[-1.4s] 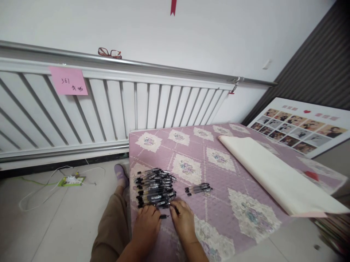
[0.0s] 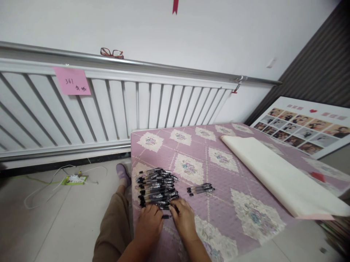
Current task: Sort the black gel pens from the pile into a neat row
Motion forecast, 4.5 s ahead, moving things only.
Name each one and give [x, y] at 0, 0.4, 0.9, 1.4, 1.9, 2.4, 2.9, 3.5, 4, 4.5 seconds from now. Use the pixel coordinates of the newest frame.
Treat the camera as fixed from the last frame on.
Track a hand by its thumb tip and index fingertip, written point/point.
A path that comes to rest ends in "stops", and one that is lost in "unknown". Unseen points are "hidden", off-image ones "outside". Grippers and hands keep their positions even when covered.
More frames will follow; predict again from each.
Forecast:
black gel pen: [163, 217] [163, 217] [163, 217] [165, 216] [170, 217] stops
left hand: [161, 217]/[162, 217] [161, 217]/[163, 217] [161, 218]/[163, 216] [162, 217]/[165, 216] [167, 218]/[170, 217] stops
right hand: [172, 205]/[169, 203] [172, 206]/[170, 207] [181, 207]/[179, 202] [184, 211]/[183, 208] [185, 212]/[184, 214] [182, 214]/[181, 215] [180, 219]/[178, 218] [180, 220]/[177, 219] [179, 221]/[177, 218] [178, 219]/[176, 222]

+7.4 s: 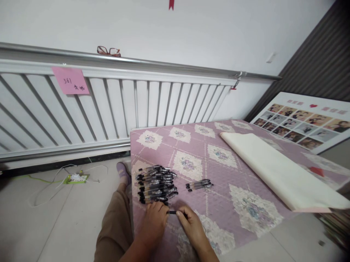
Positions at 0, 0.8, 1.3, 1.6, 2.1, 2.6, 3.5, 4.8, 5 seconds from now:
black gel pen: [169, 213] [170, 213] [165, 206] [165, 206] [168, 208] [170, 211] [173, 212] stops
clear pen cap with black clip: hidden hidden hidden [173, 198] [187, 206] [186, 212] [184, 211] [179, 214] [180, 213]
left hand: [166, 212]/[169, 212] [166, 213]/[169, 214] [163, 209]/[166, 205] [163, 209]/[168, 205] [166, 210]/[170, 207] [166, 213]/[171, 210] [167, 215]/[170, 207] [165, 214]/[168, 220] [166, 214]/[169, 216]
right hand: [178, 211]/[178, 216] [178, 209]/[178, 216] [176, 202]/[173, 194] [177, 202]/[172, 195] [187, 208]/[186, 204] [189, 210]/[188, 207] [185, 211]/[183, 207] [181, 211]/[180, 215] [182, 210]/[180, 212]

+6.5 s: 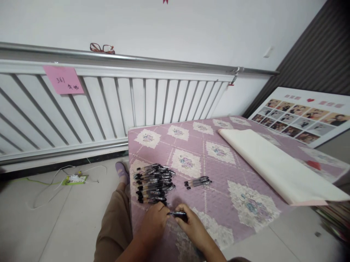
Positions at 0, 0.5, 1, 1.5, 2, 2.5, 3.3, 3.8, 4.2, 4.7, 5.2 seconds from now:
black gel pen: [173, 213] [173, 214] [172, 213] [175, 209] [180, 207] [183, 206] [182, 209] [181, 208] [200, 198] [204, 190] [202, 188]
clear pen cap with black clip: [181, 214] [180, 215] [179, 213] [186, 209] [192, 205] [195, 203] [193, 205] [191, 204] [212, 196] [214, 187] [210, 185]
left hand: [167, 213]/[169, 216] [167, 214]/[169, 217] [168, 214]/[168, 219] [164, 211]/[170, 206] [164, 212]/[169, 205] [165, 213]/[169, 209] [167, 214]/[170, 217] [167, 216]/[169, 217] [167, 216]/[170, 212] stops
right hand: [178, 218]/[175, 211] [177, 218]/[174, 216] [174, 213]/[175, 218] [181, 208]/[180, 205] [190, 204]/[190, 200] [193, 204]/[192, 205] [186, 206]/[184, 207] [185, 205]/[183, 204] [203, 195]/[203, 196] [209, 185]/[211, 184] [211, 193]/[211, 191]

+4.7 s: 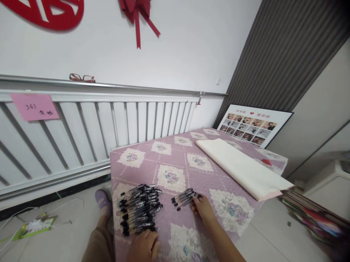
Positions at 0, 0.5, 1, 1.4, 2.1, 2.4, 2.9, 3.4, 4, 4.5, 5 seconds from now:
black gel pen: hidden hidden hidden hidden [143, 229] [144, 234] [145, 241] [144, 243] [144, 244] [147, 247] [152, 248]
left hand: [154, 241]/[158, 239] [154, 241]/[158, 239] [155, 240]/[159, 239] [155, 239]/[159, 240] [136, 234]/[142, 230] [141, 235]/[143, 235] [142, 243]/[144, 241] [141, 245]/[142, 243] [142, 244]/[144, 241] [144, 247]/[144, 246] [147, 249]/[148, 248]
right hand: [192, 196]/[194, 195] [194, 204]/[194, 202] [178, 235]/[175, 235] [179, 234]/[175, 233] [179, 233]/[176, 233] [178, 233]/[176, 233] [167, 229]/[165, 229] [155, 229]/[151, 229] [147, 229]/[146, 228] [164, 234]/[162, 235] [168, 245]/[165, 248]

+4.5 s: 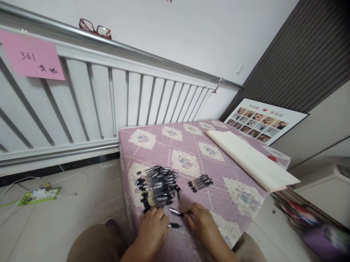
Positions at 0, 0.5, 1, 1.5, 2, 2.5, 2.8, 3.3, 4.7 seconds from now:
left hand: [166, 225]/[166, 224] [170, 227]/[171, 227] [171, 228]/[172, 227] [171, 228]/[172, 227] [171, 228]/[172, 228] [171, 228]/[172, 228] [172, 228]/[172, 228] [171, 227]/[171, 228] [170, 226]/[171, 221]
right hand: [187, 215]/[185, 216] [192, 226]/[188, 228] [191, 224]/[187, 223] [187, 227]/[186, 226] [185, 228]/[184, 228] [185, 228]/[185, 228] [184, 228]/[184, 228] [183, 225]/[183, 233] [184, 221]/[184, 228]

